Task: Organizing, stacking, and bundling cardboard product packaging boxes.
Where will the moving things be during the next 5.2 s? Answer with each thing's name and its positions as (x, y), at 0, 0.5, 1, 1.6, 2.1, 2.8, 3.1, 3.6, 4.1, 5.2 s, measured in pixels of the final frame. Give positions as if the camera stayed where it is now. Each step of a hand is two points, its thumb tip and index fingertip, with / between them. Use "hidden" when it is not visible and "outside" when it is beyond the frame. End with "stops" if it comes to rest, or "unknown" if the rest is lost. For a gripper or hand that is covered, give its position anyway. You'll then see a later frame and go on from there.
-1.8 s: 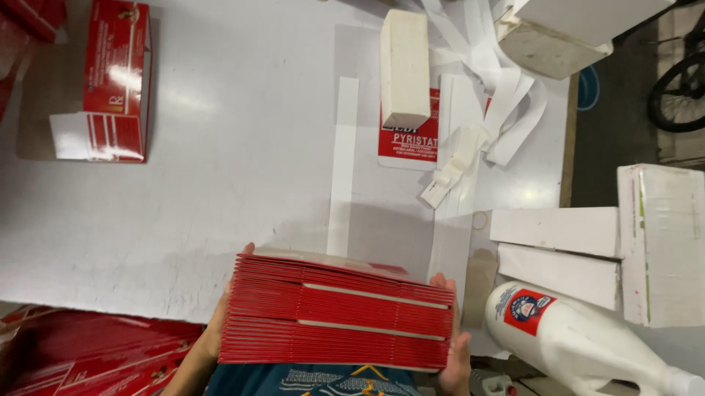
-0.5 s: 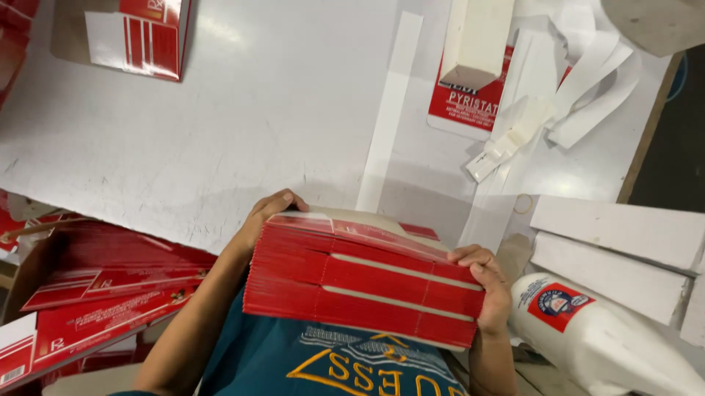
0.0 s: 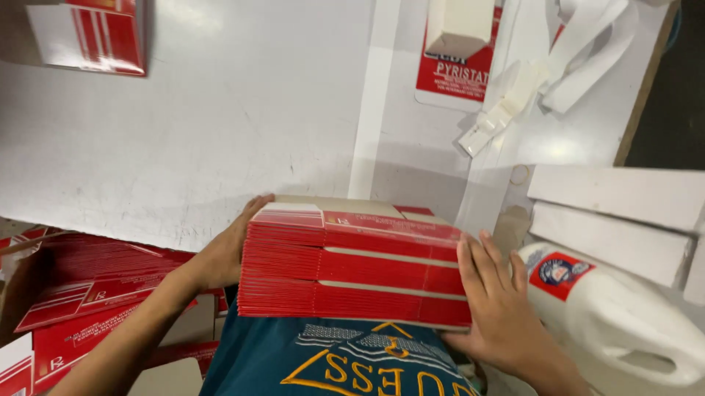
stack of flat red cartons: (352, 267) (350, 259) (355, 259) (361, 182) (367, 177) (373, 163) (370, 165) (369, 163) (373, 171) (367, 174)
white paper band strip: (369, 126) (369, 126) (369, 126) (369, 126) (369, 126) (353, 251) (353, 261) (365, 275) (377, 208) (378, 185)
left hand: (279, 260)/(277, 199) (288, 255)/(288, 200) (285, 245)/(293, 210) (279, 234)/(268, 193) (384, 221)/(389, 173) (388, 219)/(394, 167) (385, 220)/(391, 168) (384, 220)/(389, 168) (378, 223)/(377, 149) (379, 236)/(385, 168)
right hand: (438, 326)/(463, 239) (436, 297)/(467, 234) (438, 292)/(453, 229) (442, 157)/(413, 144) (440, 154)/(415, 137) (374, 280)/(352, 252) (363, 277)/(344, 265) (380, 279)/(359, 271) (384, 186)/(387, 183) (412, 116)/(417, 89)

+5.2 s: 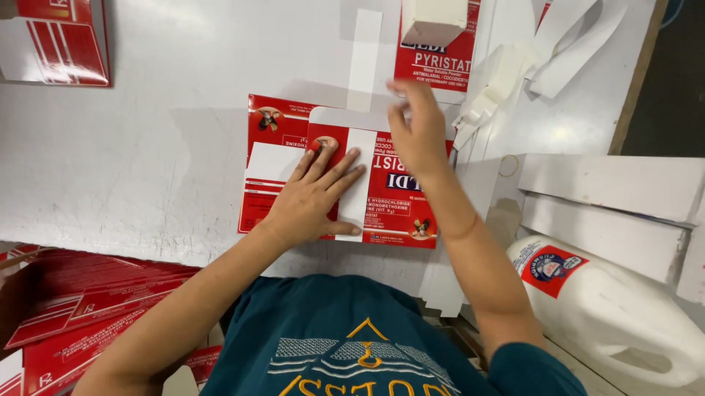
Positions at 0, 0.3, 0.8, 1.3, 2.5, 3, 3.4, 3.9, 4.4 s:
small piece of clear tape: hidden hidden hidden hidden hidden hidden (463, 123) (459, 126) (392, 186)
left hand: (360, 238)/(362, 167) (355, 238)/(356, 168) (355, 231)/(356, 168) (356, 225)/(364, 151) (360, 223)/(363, 157) (360, 221)/(363, 155) (361, 221)/(363, 154) (360, 223)/(362, 157) (357, 222)/(360, 148)
right hand: (388, 110)/(390, 82) (363, 114)/(369, 53) (370, 139)/(374, 118) (377, 159)/(374, 157) (504, 126)/(514, 111) (472, 123)/(487, 105) (470, 122)/(481, 114) (461, 135)/(476, 122) (416, 163)/(429, 123)

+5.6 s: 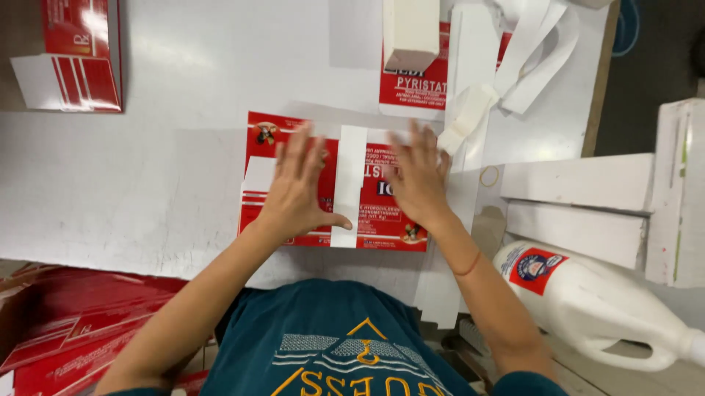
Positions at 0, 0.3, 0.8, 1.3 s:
stack of flat red cartons: (337, 185) (335, 184) (335, 248) (324, 266)
white paper band strip: (348, 186) (347, 187) (356, 250) (341, 270)
left hand: (348, 224)/(309, 132) (280, 147)/(251, 133) (256, 289)/(216, 204) (239, 307)/(196, 211)
right hand: (386, 166)/(392, 137) (413, 173)/(410, 160) (406, 300)/(453, 236) (399, 315)/(455, 239)

